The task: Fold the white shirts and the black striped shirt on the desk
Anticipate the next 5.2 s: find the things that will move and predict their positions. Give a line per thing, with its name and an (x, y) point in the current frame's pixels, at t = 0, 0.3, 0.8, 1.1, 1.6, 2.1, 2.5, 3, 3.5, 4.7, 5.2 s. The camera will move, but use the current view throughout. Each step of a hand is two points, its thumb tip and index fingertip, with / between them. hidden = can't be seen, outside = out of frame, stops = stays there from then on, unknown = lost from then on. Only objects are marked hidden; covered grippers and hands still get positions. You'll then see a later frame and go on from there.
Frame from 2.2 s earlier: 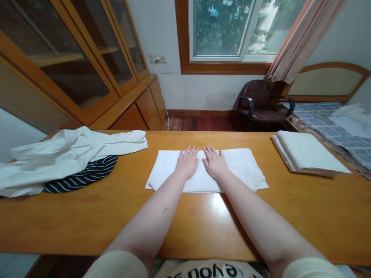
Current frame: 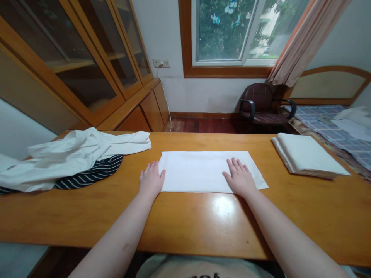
white shirt: (205, 171) (205, 171) (206, 171) (208, 171) (220, 170) (223, 170) (223, 171) (222, 173) (219, 179) stops
left hand: (162, 170)/(156, 161) (161, 174)/(153, 168) (161, 172)/(158, 173) (165, 168)/(164, 171) (198, 164)/(197, 165) (218, 174)/(219, 173) (197, 153)/(198, 150) (195, 161)/(194, 160) (199, 185)/(200, 181) (194, 186)/(187, 186) (195, 190)/(196, 189)
right hand: (225, 172)/(229, 160) (225, 172)/(229, 160) (193, 176)/(200, 161) (194, 176)/(200, 161) (208, 161)/(202, 159) (218, 156)/(213, 162) (214, 161)/(214, 164) (214, 163)/(214, 165) (213, 170)/(214, 171) (223, 174)/(226, 179) (227, 171)/(232, 176)

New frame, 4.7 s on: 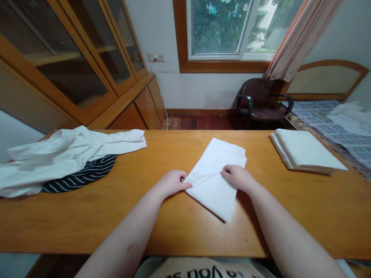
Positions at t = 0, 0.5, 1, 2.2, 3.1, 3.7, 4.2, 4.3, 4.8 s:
left hand: (191, 186)/(185, 186) (192, 190)/(194, 189) unknown
right hand: (222, 172)/(225, 177) (225, 169)/(231, 174) (231, 185)/(233, 186) (224, 167)/(226, 171) (226, 169)/(228, 172) (227, 168)/(228, 170) (217, 168)/(213, 159) (215, 170)/(212, 160) (213, 173)/(211, 161)

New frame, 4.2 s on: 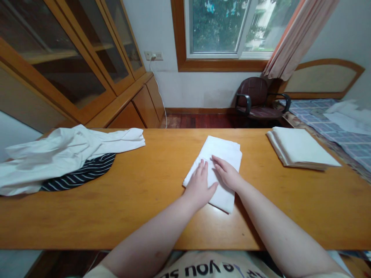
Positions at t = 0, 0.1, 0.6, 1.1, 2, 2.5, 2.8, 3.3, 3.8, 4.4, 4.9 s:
left hand: (216, 183)/(207, 163) (199, 174)/(198, 165) (190, 190)/(192, 182) (189, 181)/(184, 185) (208, 179)/(207, 161) (208, 180)/(205, 162) (225, 209)/(228, 187) (227, 211)/(233, 203) (214, 185)/(208, 164) (205, 183)/(201, 163) (185, 187)/(201, 171)
right hand: (215, 166)/(211, 156) (213, 167)/(210, 157) (211, 170)/(209, 159) (210, 170)/(209, 159) (209, 174)/(206, 162) (223, 165)/(222, 155) (227, 160)/(227, 165) (228, 166)/(230, 169) (214, 171)/(212, 159) (214, 170)/(212, 158) (215, 172)/(208, 164)

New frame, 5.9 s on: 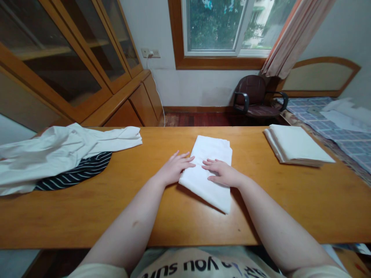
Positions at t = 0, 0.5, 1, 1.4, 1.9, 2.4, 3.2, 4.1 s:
white shirt: (208, 171) (208, 163) (204, 152) (202, 156) (202, 160) stops
left hand: (189, 173)/(196, 167) (186, 161)/(189, 161) (184, 155)/(182, 161) (184, 155)/(182, 161) (183, 156)/(180, 158) (186, 157)/(185, 147) (199, 171)/(197, 153) (195, 164)/(192, 150)
right hand: (208, 180)/(201, 168) (231, 154)/(212, 158) (214, 160)/(213, 156) (219, 155)/(221, 154) (217, 156)/(219, 161) (219, 158)/(221, 155) (218, 156)/(220, 153) (218, 156)/(221, 147)

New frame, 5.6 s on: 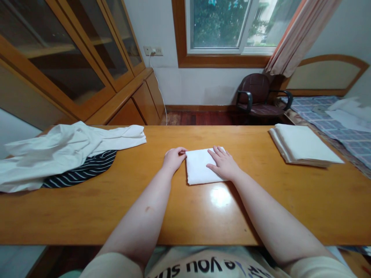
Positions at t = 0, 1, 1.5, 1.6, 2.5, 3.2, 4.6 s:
white shirt: (206, 165) (206, 165) (206, 166) (206, 165) (217, 159) (216, 160) (205, 168)
left hand: (185, 155)/(188, 152) (188, 155)/(191, 152) (205, 166)/(196, 150) (205, 167)/(195, 150) (197, 163)/(196, 160) (194, 160)/(193, 163) (198, 157)/(195, 147)

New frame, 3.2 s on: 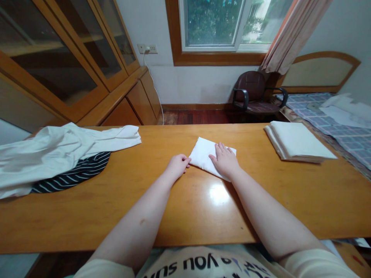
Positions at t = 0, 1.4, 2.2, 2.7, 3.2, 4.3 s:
white shirt: (212, 159) (201, 168) (200, 168) (202, 167) (199, 168) (204, 172)
left hand: (190, 160)/(189, 163) (194, 157)/(191, 146) (201, 169)/(185, 148) (191, 153)/(181, 143) (185, 153)/(182, 147) (193, 158)/(201, 159)
right hand: (210, 155)/(217, 145) (208, 158)/(210, 150) (203, 163)/(208, 148) (210, 156)/(213, 156) (209, 155)/(209, 151) (216, 150)/(209, 150)

